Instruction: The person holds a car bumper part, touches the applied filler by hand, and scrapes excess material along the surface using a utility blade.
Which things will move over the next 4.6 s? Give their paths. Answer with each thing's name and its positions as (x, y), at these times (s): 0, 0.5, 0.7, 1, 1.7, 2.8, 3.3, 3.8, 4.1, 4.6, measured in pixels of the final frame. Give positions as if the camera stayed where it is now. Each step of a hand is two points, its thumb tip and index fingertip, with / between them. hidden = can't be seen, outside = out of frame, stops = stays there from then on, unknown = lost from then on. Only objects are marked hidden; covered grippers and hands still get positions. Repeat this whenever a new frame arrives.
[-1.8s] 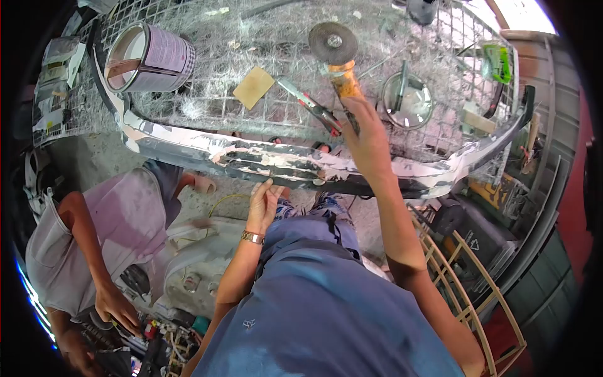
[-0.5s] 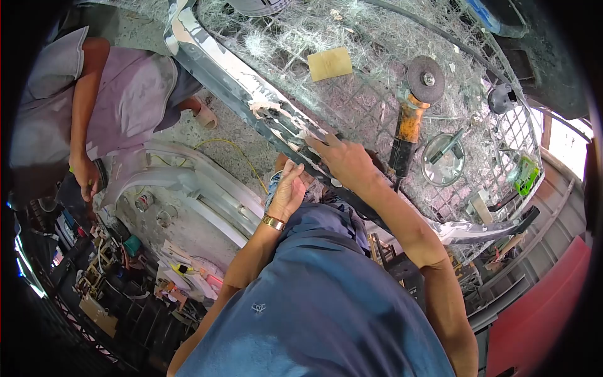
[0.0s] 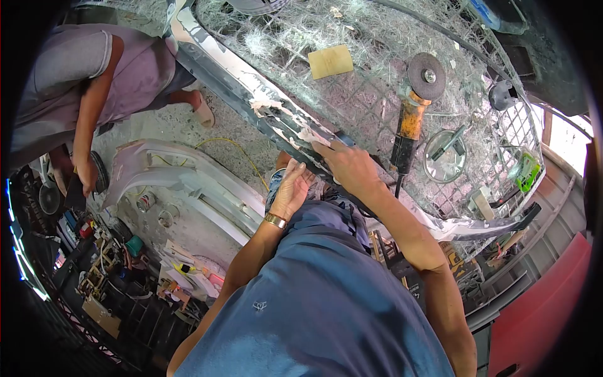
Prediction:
red utility knife: (326, 155) (322, 152) (324, 154) (324, 157) (319, 153) (325, 166) (322, 167) (326, 157) stops
right hand: (331, 160)/(320, 145) (326, 157)/(317, 142) (328, 159)/(318, 145) (333, 164)/(321, 148) (324, 162)/(315, 145) (324, 177)/(311, 158) (319, 176)/(310, 159) (326, 161)/(321, 146) (328, 160)/(325, 149) (324, 164)/(322, 152)

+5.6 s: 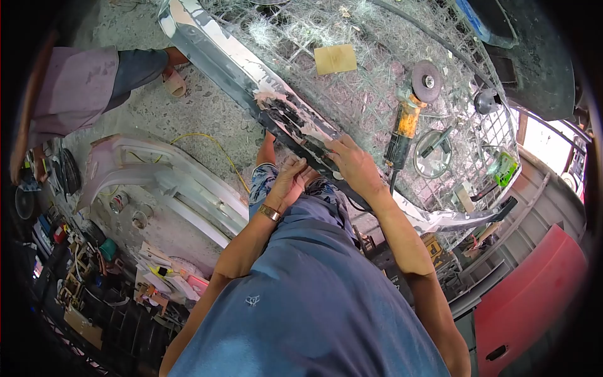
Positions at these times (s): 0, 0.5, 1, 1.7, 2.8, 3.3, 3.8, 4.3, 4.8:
red utility knife: (334, 154) (335, 152) (333, 151) (334, 153) (331, 141) (321, 153) (385, 155) (367, 107) (371, 104)
left hand: (302, 161)/(298, 161) (302, 161)/(299, 161) (302, 160)/(299, 160) (302, 160)/(298, 161) (302, 159)/(298, 161) (302, 161)/(298, 161) (297, 160)/(298, 151) (243, 145)/(243, 152) (265, 157)/(266, 164)
right hand: (335, 157)/(330, 145) (334, 155)/(330, 145) (331, 156)/(328, 145) (331, 157)/(328, 145) (323, 145)/(322, 134) (313, 148)/(315, 140) (372, 122)/(379, 117) (356, 100)/(362, 87) (309, 177)/(319, 156)

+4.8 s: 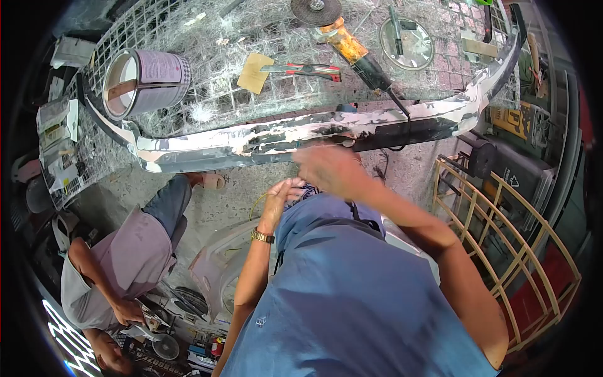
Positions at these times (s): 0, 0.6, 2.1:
left hand: (285, 181)/(295, 184) (266, 204)/(300, 203) (248, 199)/(251, 197)
right hand: (305, 173)/(295, 153) (456, 183)/(426, 172) unknown

